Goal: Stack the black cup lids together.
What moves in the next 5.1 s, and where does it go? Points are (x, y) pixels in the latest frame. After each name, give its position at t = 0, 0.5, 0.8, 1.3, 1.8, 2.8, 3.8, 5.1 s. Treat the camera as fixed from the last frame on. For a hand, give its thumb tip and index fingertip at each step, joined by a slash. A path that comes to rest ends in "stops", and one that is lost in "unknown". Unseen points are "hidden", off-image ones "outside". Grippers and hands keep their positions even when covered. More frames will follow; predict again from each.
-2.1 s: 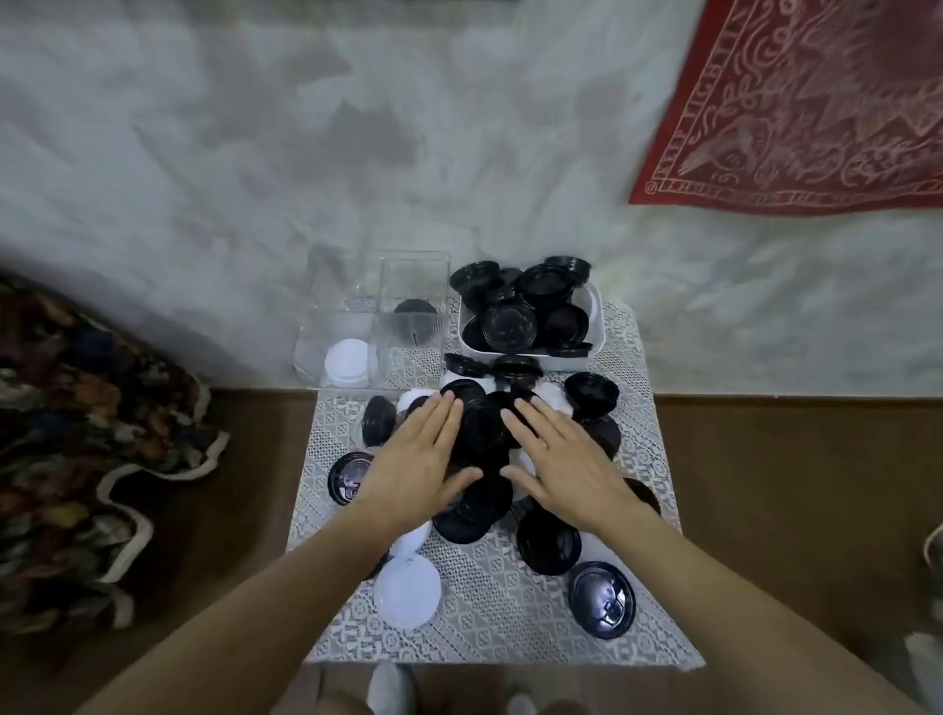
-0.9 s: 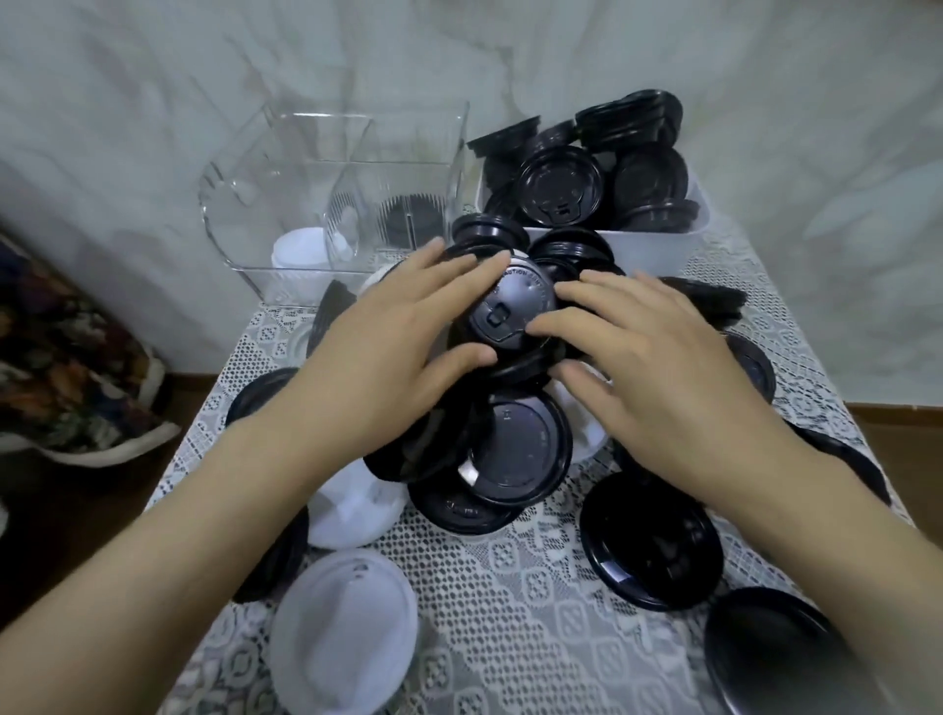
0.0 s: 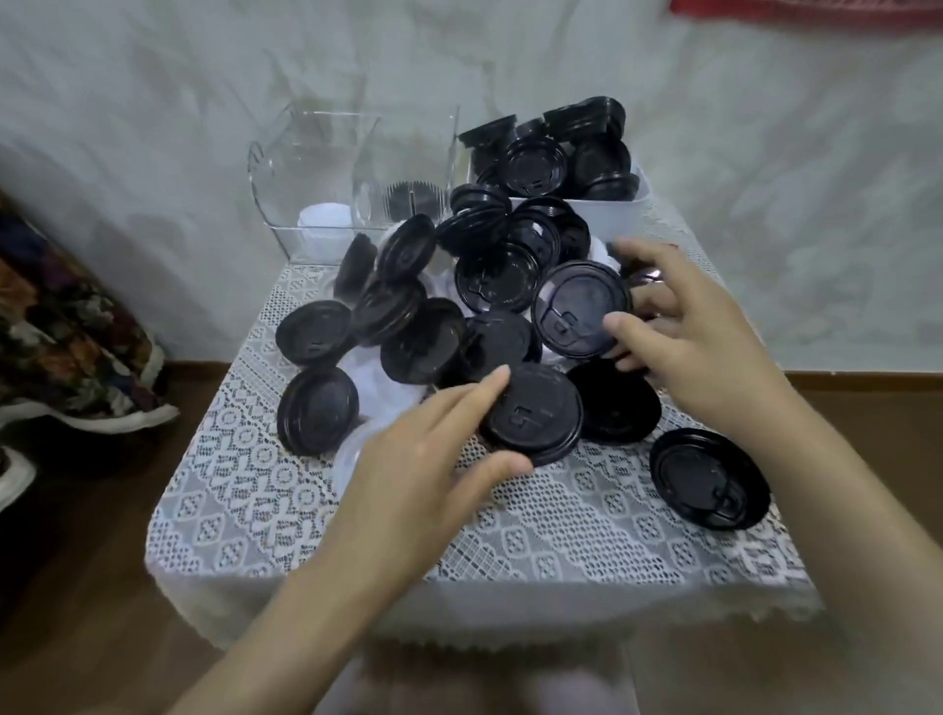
black cup lid: (532, 411) (487, 450) (485, 465) (483, 476) hidden hidden hidden hidden
black cup lid: (581, 308) (541, 441) (526, 436) (503, 452) (491, 462) (497, 466) (502, 474) (502, 474)
black cup lid: hidden (621, 355) (621, 355) (621, 355) (621, 355) (621, 355) (583, 346) (514, 421)
left hand: (528, 455)/(502, 367) (494, 491)/(472, 398) (492, 497)/(463, 417) (483, 497)/(458, 415) (485, 496)/(469, 415) (503, 507)/(484, 410) (519, 495)/(502, 394) (474, 438)/(487, 422)
right hand: (605, 315)/(601, 254) (581, 433)/(554, 394) (552, 433)/(533, 384) (513, 489)/(509, 400) (498, 491)/(498, 408) (523, 482)/(500, 426) (600, 367)/(600, 364) (492, 497)/(508, 364)

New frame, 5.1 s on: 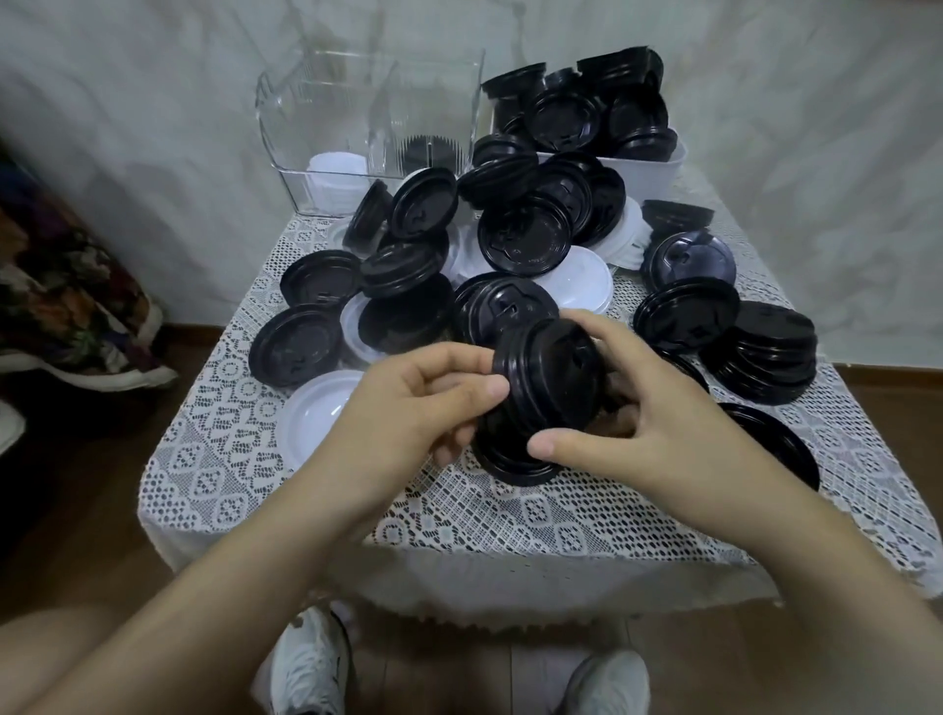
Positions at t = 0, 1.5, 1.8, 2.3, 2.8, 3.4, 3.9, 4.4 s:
black cup lid: (550, 374) (537, 422) (534, 429) stops
left hand: (505, 391)/(516, 377) (515, 483)/(494, 391) (509, 479)/(511, 352) (528, 494)/(520, 370) (527, 485)/(508, 397) (531, 484)/(528, 366) (528, 481)/(524, 359) (516, 454)/(518, 367)
right hand: (526, 453)/(543, 314) (511, 490)/(517, 345) (513, 501)/(505, 357) (533, 503)/(519, 355) (520, 504)/(511, 369) (539, 498)/(524, 364) (527, 496)/(517, 367) (541, 493)/(529, 367)

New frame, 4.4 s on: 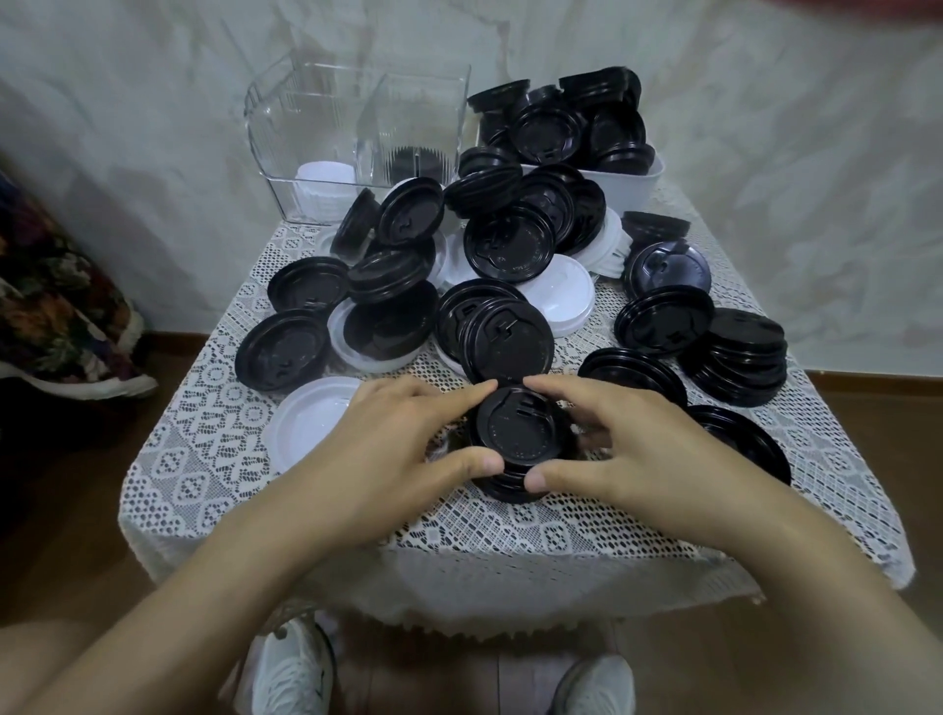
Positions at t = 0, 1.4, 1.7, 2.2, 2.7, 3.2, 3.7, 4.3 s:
black cup lid: (520, 426) (456, 424) (428, 422) (413, 426) (424, 439) (424, 439) (424, 439) hidden
black cup lid: (281, 351) (281, 351) (281, 351) (300, 343) (415, 334) (459, 370) (494, 385) (459, 413)
left hand: (501, 453)/(502, 371) (472, 470)/(460, 347) (461, 452)/(447, 350) (336, 352)/(324, 330) (368, 348)/(379, 342) (394, 352)/(414, 327) (416, 395)/(437, 364) (460, 433)/(454, 349)
right hand: (525, 492)/(513, 370) (469, 467)/(474, 372) (457, 460)/(463, 364) (462, 430)/(467, 356) (487, 379)/(473, 332) (449, 444)/(465, 317) (493, 437)/(499, 355) (447, 485)/(466, 368)

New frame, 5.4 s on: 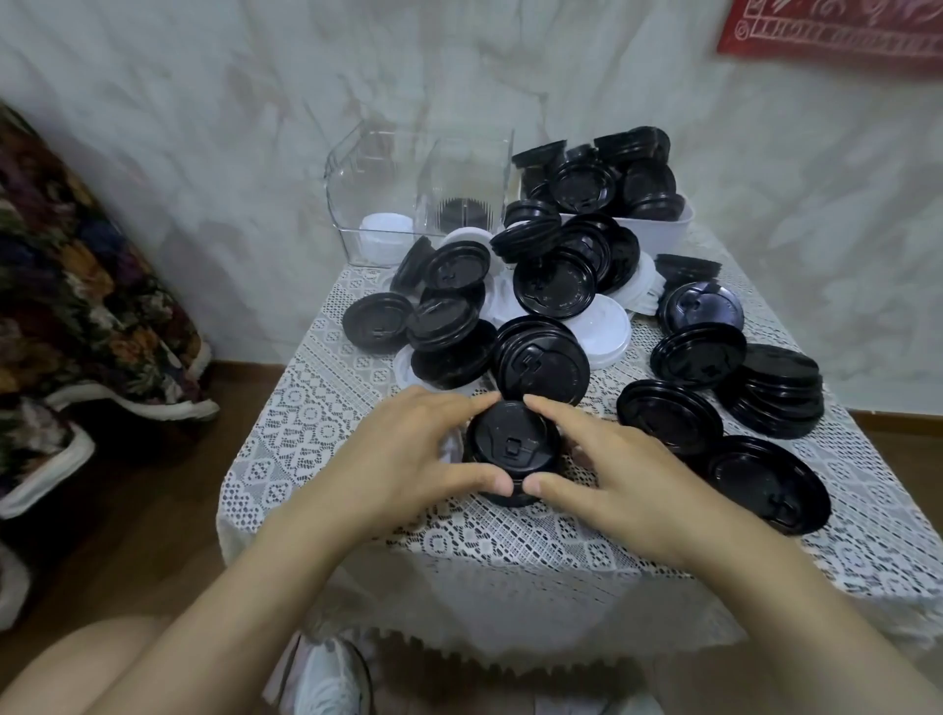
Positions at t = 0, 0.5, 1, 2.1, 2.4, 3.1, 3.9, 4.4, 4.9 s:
black cup lid: (443, 318) (444, 315) (453, 311) (520, 425) (521, 430) (512, 439) (512, 439) (512, 439) hidden
black cup lid: (379, 321) (379, 321) (379, 321) (379, 321) (379, 321) (379, 323) (515, 364) (542, 361) (540, 410)
left hand: (524, 484)/(512, 389) (461, 319)/(428, 296) (467, 313)/(435, 289) (530, 468)/(519, 377) (525, 472)/(520, 383) (371, 344)/(369, 307) (495, 409)/(498, 394) (524, 417)/(516, 409) (479, 420)/(505, 363)
right hand: (526, 478)/(520, 388) (509, 489)/(514, 380) (513, 488)/(515, 383) (533, 462)/(531, 411) (533, 469)/(531, 422) (511, 485)/(524, 403) (526, 409)/(546, 337) (525, 409)/(548, 328) (524, 462)/(530, 356)

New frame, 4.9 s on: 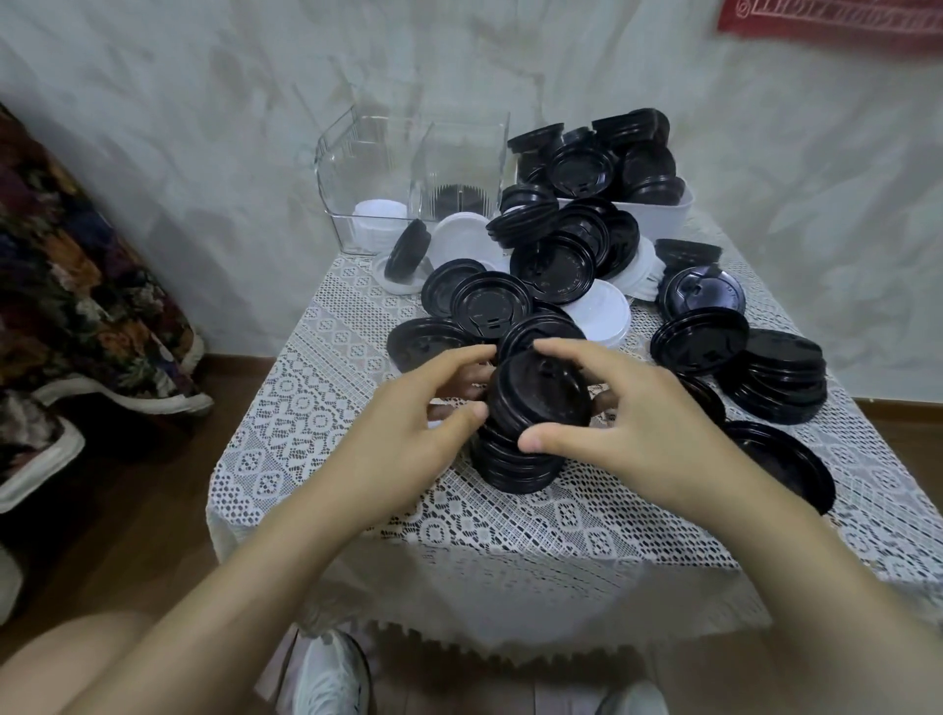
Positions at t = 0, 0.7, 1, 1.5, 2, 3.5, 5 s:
black cup lid: (491, 304) (491, 304) (491, 304) (491, 304) (491, 304) (480, 278) (523, 398)
left hand: (475, 407)/(501, 348) (502, 436)/(503, 357) (510, 445)/(502, 340) (495, 454)/(502, 354) (506, 438)/(504, 357) (469, 306)/(469, 307) (510, 402)/(511, 356)
right hand: (522, 448)/(528, 341) (517, 454)/(518, 341) (512, 457)/(519, 342) (505, 451)/(511, 352) (524, 447)/(527, 356) (524, 454)/(525, 363) (532, 450)/(532, 356)

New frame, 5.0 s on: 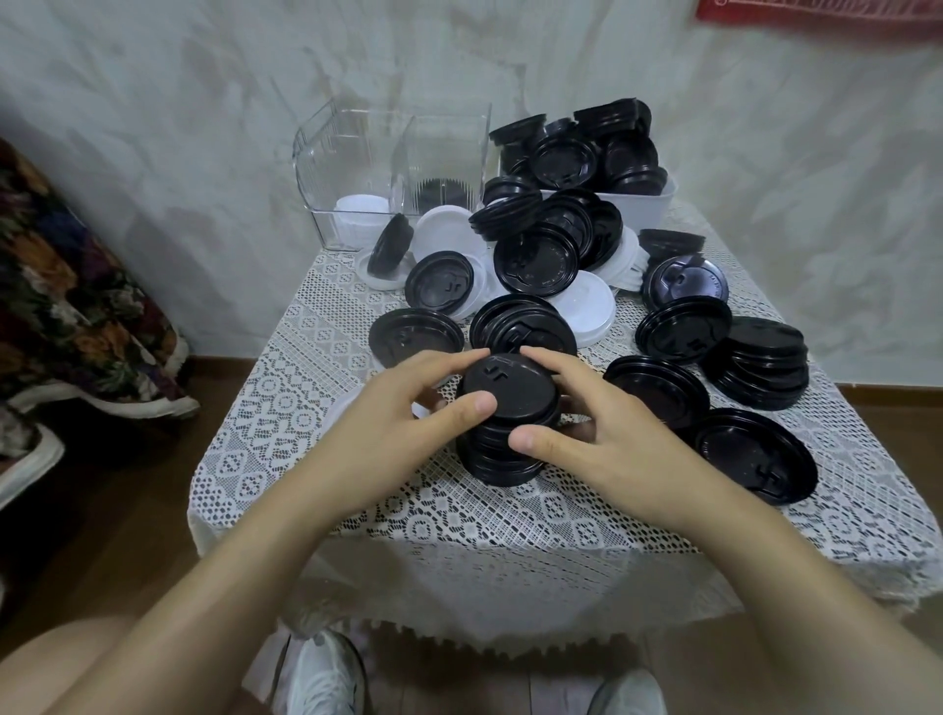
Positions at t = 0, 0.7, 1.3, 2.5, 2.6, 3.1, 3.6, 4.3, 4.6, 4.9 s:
black cup lid: (439, 282) (439, 282) (450, 266) (496, 372) (494, 373) (506, 380) (506, 380) (506, 393) stops
left hand: (493, 394)/(495, 348) (500, 409)/(499, 353) (451, 291)/(455, 288) (433, 351)/(473, 341) (433, 352)/(476, 343) (509, 417)/(499, 342) (506, 422)/(503, 339) (500, 438)/(493, 341) (483, 428)/(490, 343) (485, 427)/(496, 345)
right hand: (516, 442)/(515, 348) (505, 446)/(503, 368) (507, 446)/(503, 366) (507, 448)/(511, 347) (508, 450)/(521, 333) (506, 446)/(508, 357) (520, 418)/(515, 345) (515, 438)/(512, 359) (514, 432)/(513, 355) (513, 429)/(509, 364)

